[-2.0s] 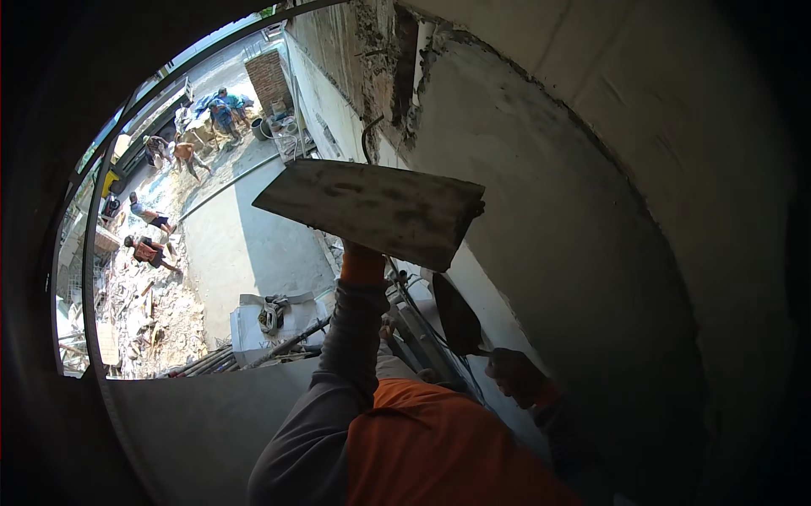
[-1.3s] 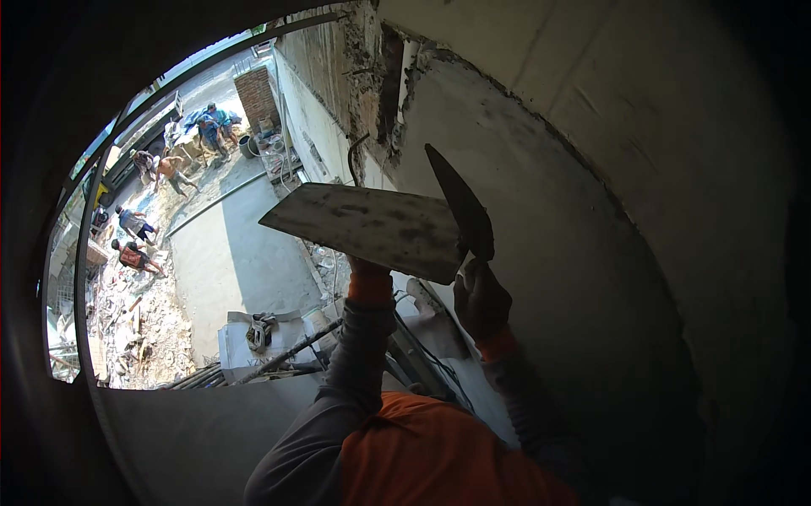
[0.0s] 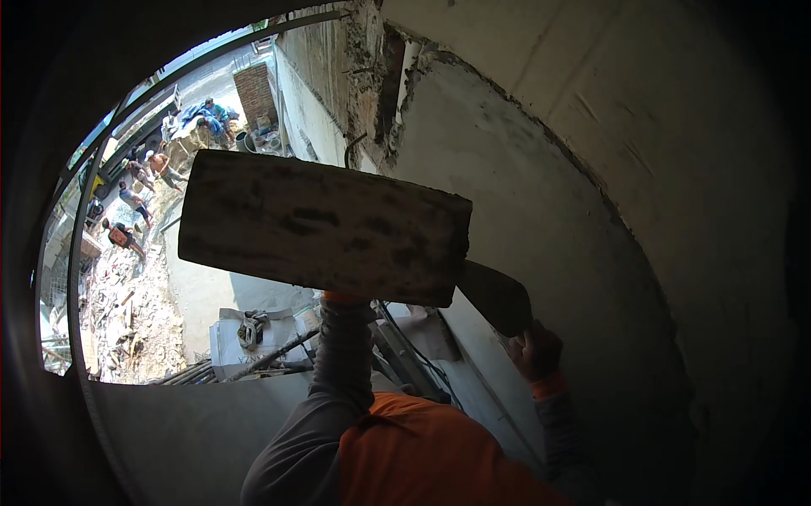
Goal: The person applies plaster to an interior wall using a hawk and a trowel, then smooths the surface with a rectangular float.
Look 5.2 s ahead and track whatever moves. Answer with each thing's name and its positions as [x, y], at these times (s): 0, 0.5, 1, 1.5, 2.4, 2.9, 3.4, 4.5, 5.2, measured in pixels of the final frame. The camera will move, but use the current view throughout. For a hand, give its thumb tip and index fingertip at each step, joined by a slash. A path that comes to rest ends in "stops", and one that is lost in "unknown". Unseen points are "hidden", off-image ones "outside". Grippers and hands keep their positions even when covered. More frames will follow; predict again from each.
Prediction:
rectangular plastering float: [324, 228] [287, 252] [298, 247] [298, 244] [405, 223] [421, 218] [406, 227] [388, 238] [371, 244]
pointed trowel with wooden handle: [498, 300] [493, 306] [551, 311] [559, 392] [424, 465] [426, 454] [411, 427] hidden hidden
dark grey sponge pad: hidden [278, 176] [304, 182] [347, 185] [412, 194] [427, 194] [410, 199] [388, 205] [368, 209]
left hand: [324, 242]/[342, 220] [301, 204]/[320, 182] [312, 220]/[329, 201] [319, 244]/[326, 230] [397, 221]/[405, 201] [411, 212]/[419, 196] [394, 218]/[404, 205] [385, 236]/[385, 217] [368, 239]/[364, 220]
right hand: [520, 332]/[519, 319] [526, 325]/[529, 321] [570, 347]/[579, 344] [569, 423]/[577, 425] [404, 464]/[409, 468] [402, 457]/[402, 460] [395, 430]/[392, 433] [627, 419]/[641, 431] [644, 405]/[663, 415]

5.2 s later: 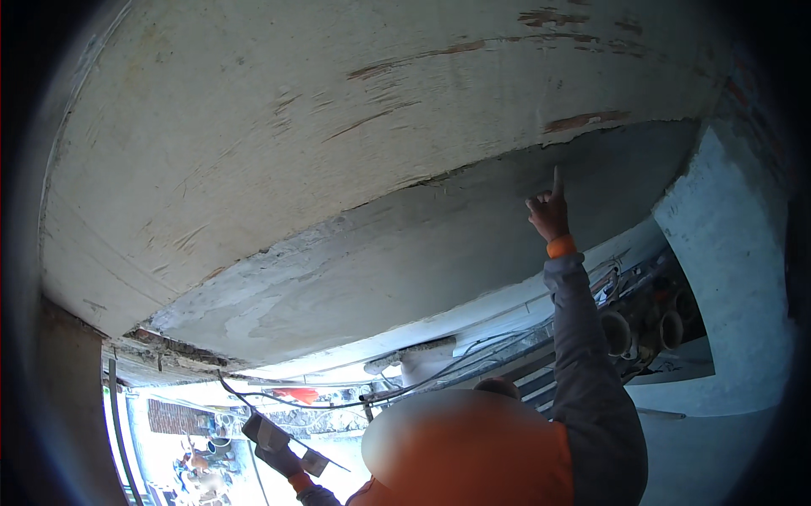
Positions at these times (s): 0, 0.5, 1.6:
rectangular plastering float: [284, 434] [282, 419] [349, 318]
dark grey sponge pad: [255, 428] [259, 429] [325, 360]
left hand: [278, 436]/[263, 432] [287, 428]/[271, 427] [353, 363]/[347, 365]
right hand: [528, 197]/[554, 166] [475, 271]/[477, 251] [380, 368]/[374, 352]

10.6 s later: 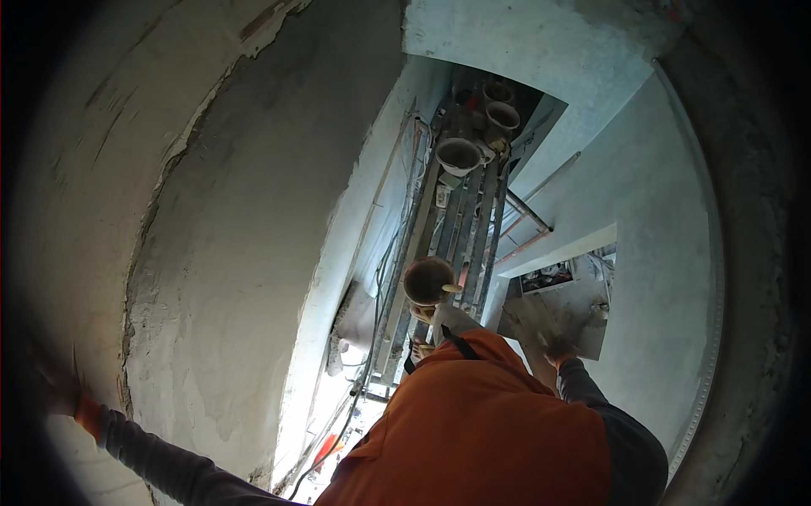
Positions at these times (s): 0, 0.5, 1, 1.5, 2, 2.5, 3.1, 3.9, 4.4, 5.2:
rectangular plastering float: [539, 339] [531, 308] [520, 315] [510, 366] [515, 353] [525, 305] [353, 165] [263, 178] [225, 265] [232, 289]
right hand: [546, 347]/[546, 332] [544, 308]/[543, 297] [523, 304]/[529, 304] [513, 350]/[517, 351] [524, 347]/[533, 352] [534, 318]/[536, 311] [362, 182]/[368, 160] [271, 199]/[273, 176] [239, 280]/[238, 264] [251, 304]/[249, 288]

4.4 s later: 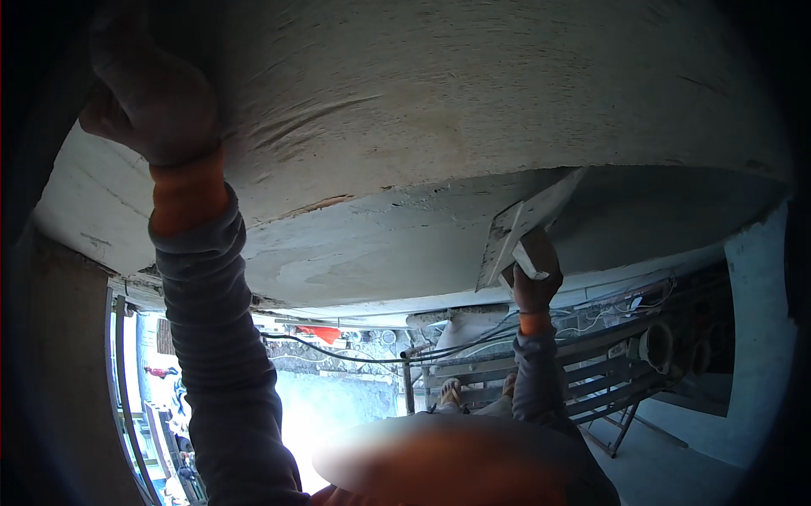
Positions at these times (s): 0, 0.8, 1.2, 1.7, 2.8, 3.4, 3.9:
rectangular plastering float: [523, 230] [500, 248] [388, 255] [555, 244] [501, 236] [534, 227] [533, 228]
dark grey sponge pad: [57, 114] [92, 93] [98, 73] [108, 48] [119, 11] [122, 17] [109, 66]
right hand: [518, 256]/[532, 246] [496, 277]/[511, 266] [408, 278]/[420, 271] [545, 264]/[561, 254] [506, 264]/[521, 247] [547, 252]/[562, 240] [516, 254]/[534, 236]

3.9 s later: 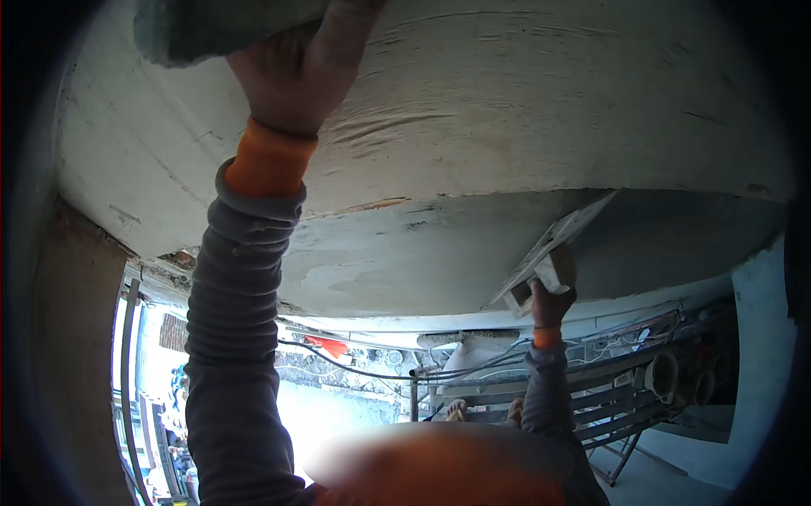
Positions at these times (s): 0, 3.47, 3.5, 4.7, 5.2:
rectangular plastering float: [554, 250] [582, 262] [586, 259] [438, 265] [619, 255]
dark grey sponge pad: [215, 28] [142, 74] [141, 72] [165, 38] [158, 44]
left hand: outside [220, 20]/outside [218, 22]/[199, 2] [232, 11]/outside [223, 20]/outside
right hand: [537, 274]/[555, 258] [563, 284]/[575, 273] [561, 282]/[573, 270] [460, 294]/[473, 284] [604, 271]/[615, 263]

